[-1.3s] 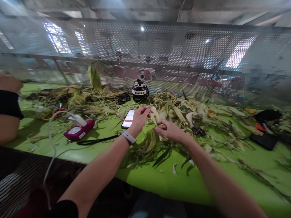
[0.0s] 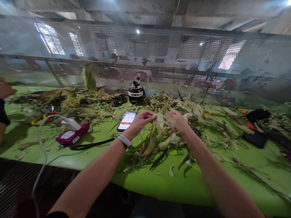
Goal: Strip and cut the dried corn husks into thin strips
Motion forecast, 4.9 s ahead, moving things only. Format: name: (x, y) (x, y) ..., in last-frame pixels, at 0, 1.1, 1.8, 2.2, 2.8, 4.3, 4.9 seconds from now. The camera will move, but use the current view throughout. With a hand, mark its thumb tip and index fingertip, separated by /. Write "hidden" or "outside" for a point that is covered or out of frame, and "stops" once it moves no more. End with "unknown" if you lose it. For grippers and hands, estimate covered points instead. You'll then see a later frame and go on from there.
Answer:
pale dried corn husk: (161, 121) (163, 117) (164, 115) (164, 115) (162, 116) (160, 121) (160, 122)
left hand: (157, 118)/(152, 116) (159, 121)/(155, 120) (159, 121)/(155, 120) (160, 123)/(156, 121) (161, 124)/(155, 123) (159, 120)/(157, 118) (160, 121)/(157, 118)
right hand: (165, 113)/(167, 114) (169, 113)/(171, 102) (162, 116)/(168, 105) (162, 117)/(165, 107) (161, 116)/(163, 107) (162, 119)/(163, 121) (162, 119)/(162, 121)

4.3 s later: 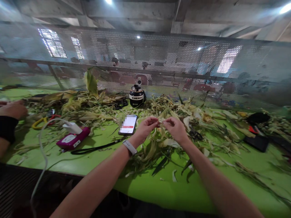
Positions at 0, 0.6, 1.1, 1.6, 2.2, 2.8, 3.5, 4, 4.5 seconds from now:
left hand: (161, 124)/(158, 121) (162, 125)/(159, 121) (161, 125)/(159, 120) (162, 126)/(158, 121) (162, 129)/(159, 123) (162, 133)/(159, 127) (161, 128)/(159, 125) (162, 126)/(159, 126) (162, 128)/(160, 128)
right hand: (164, 122)/(165, 124) (163, 123)/(163, 124) (164, 122)/(164, 124) (165, 123)/(164, 123) (164, 127)/(161, 118) (161, 128)/(161, 126) (162, 127)/(161, 127) stops

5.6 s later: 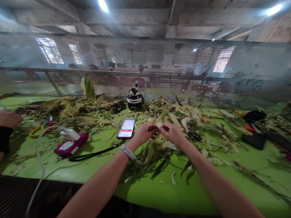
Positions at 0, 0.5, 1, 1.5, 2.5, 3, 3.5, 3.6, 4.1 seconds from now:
left hand: (160, 131)/(159, 131) (161, 129)/(159, 130) (159, 129)/(159, 130) (158, 130)/(159, 131) (158, 131)/(160, 131) (158, 127)/(156, 126) (159, 129)/(159, 127) (158, 129)/(159, 127) (163, 127)/(158, 130)
right hand: (162, 130)/(161, 131) (160, 129)/(162, 129) (162, 128)/(162, 130) (164, 127)/(164, 130) (163, 128)/(163, 130) (166, 122)/(166, 126) (164, 121)/(164, 125) stops

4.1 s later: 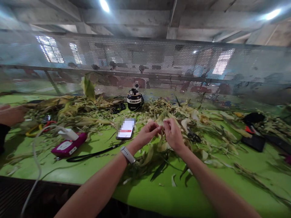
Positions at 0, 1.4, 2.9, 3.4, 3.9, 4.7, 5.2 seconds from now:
pale dried corn husk: (162, 130) (163, 129) (154, 126) (160, 128) (159, 129) (161, 131) (155, 127)
left hand: (164, 128)/(158, 131) (162, 132)/(163, 128) (155, 120)/(152, 122) (159, 125)/(158, 127) (160, 128)/(158, 130) (165, 132)/(163, 136) (158, 124)/(157, 121)
right hand: (165, 122)/(164, 124) (166, 121)/(165, 123) (157, 129)/(162, 135) (163, 123)/(160, 120) (163, 125)/(163, 128) (163, 122)/(163, 122) (154, 134)/(155, 138)

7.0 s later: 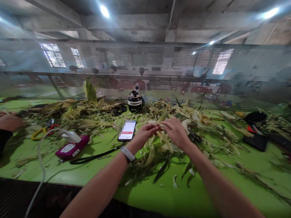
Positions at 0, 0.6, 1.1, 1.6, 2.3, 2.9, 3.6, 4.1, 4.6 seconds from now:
pale dried corn husk: (160, 129) (160, 129) (161, 130) (160, 129) (156, 129) (156, 127) (161, 128) (161, 128) (160, 123)
left hand: (161, 128)/(161, 129) (161, 129)/(160, 129) (162, 131)/(161, 132) (157, 125)/(157, 126) (157, 125)/(155, 127) (155, 124)/(153, 125) (160, 130)/(159, 127) (159, 128)/(157, 126) (155, 123)/(153, 122)
right hand: (162, 126)/(159, 125) (166, 125)/(162, 126) (165, 127)/(160, 125) (165, 127)/(161, 123) (153, 136)/(157, 142) (154, 135)/(159, 138) (162, 124)/(164, 127) (164, 121)/(168, 118) (157, 129)/(166, 117)

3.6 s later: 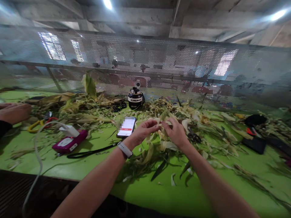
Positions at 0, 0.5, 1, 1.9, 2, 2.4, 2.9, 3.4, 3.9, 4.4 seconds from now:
pale dried corn husk: (161, 127) (161, 126) (160, 121) (160, 127) (161, 128) (162, 126) stops
left hand: (160, 128)/(160, 125) (160, 126)/(157, 124) (155, 121)/(153, 120) (158, 129)/(159, 128) (160, 132)/(161, 129) (162, 131)/(161, 119) (160, 126)/(157, 117) (160, 122)/(162, 131) (161, 123)/(160, 128) (160, 123)/(159, 126)
right hand: (163, 122)/(165, 125) (164, 120)/(169, 116) (157, 127)/(166, 116) (161, 125)/(159, 126) (161, 125)/(160, 126) (163, 122)/(161, 124) (166, 120)/(164, 122) (166, 122)/(163, 123) (165, 121)/(163, 122) (165, 121)/(164, 120)

